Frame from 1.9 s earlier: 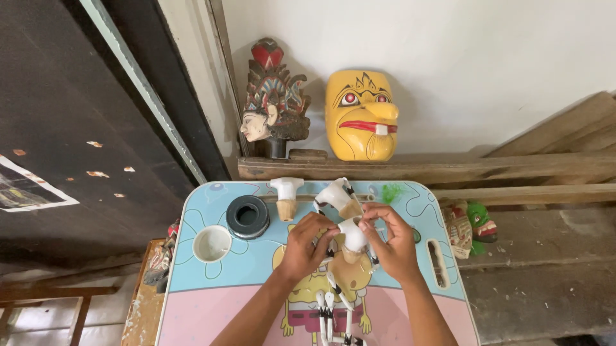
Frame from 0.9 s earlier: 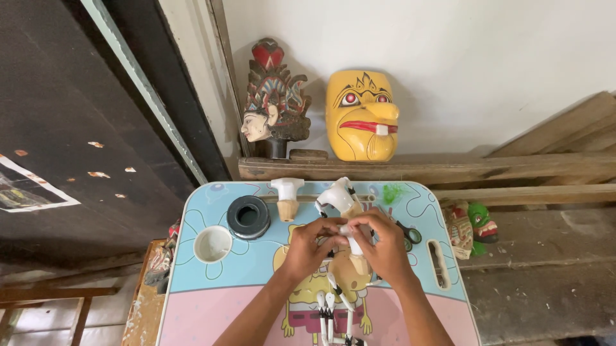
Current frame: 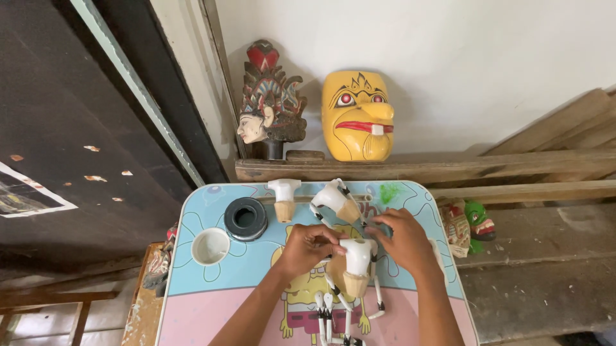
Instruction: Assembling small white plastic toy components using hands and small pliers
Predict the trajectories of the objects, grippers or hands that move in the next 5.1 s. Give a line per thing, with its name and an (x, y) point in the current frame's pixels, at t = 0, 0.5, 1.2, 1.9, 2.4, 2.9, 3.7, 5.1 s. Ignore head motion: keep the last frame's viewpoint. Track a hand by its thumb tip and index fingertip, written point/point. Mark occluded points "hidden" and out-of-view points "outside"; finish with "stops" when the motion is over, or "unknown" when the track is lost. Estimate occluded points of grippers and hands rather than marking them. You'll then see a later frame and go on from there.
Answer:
thin white string: (360, 232) (360, 230) (361, 219) (353, 228) (349, 229) (345, 230) (345, 226) (349, 225)
left hand: (348, 255)/(339, 247) (347, 252)/(337, 243) (344, 245)/(337, 236) (344, 244)/(336, 235) (345, 244)/(338, 234) (345, 244)/(341, 227) (330, 225)/(333, 223) (334, 224)/(334, 225)
right hand: (370, 228)/(372, 221) (373, 226)/(374, 224) (373, 230)/(367, 224) (368, 227)/(364, 224) (362, 231)/(356, 223) (353, 231)/(349, 222) (359, 226)/(362, 229) (376, 228)/(366, 222)

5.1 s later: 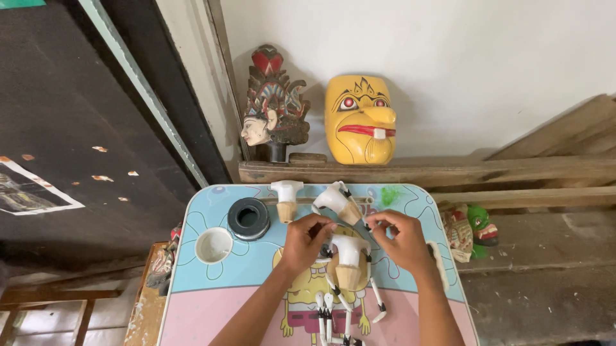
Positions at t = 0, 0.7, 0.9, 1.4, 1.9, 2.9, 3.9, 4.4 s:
thin white string: (350, 226) (346, 226) (344, 226) (343, 224) (343, 224) (341, 229) stops
right hand: (377, 229)/(366, 223) (364, 232)/(363, 237) (360, 228)/(355, 231) (362, 231)/(358, 235) (369, 231)/(356, 228) (343, 232)/(338, 230) (336, 237)/(335, 232) (340, 235)/(334, 227)

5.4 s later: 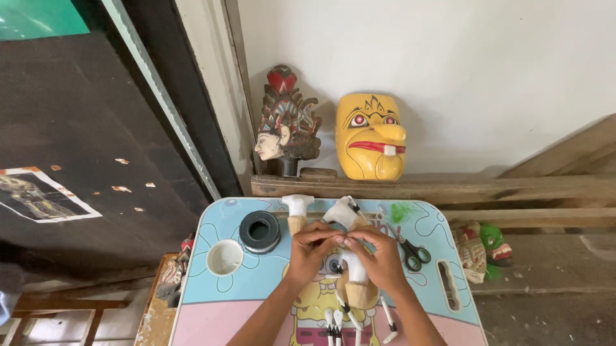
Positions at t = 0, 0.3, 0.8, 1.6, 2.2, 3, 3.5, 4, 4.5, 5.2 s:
right hand: (344, 241)/(341, 236) (350, 237)/(347, 233) (350, 238)/(348, 230) (351, 238)/(348, 233) (349, 239)/(348, 234) (349, 240)/(350, 237) (352, 242)/(354, 240) (351, 241)/(353, 235) (348, 241)/(348, 234) (349, 240)/(349, 234)

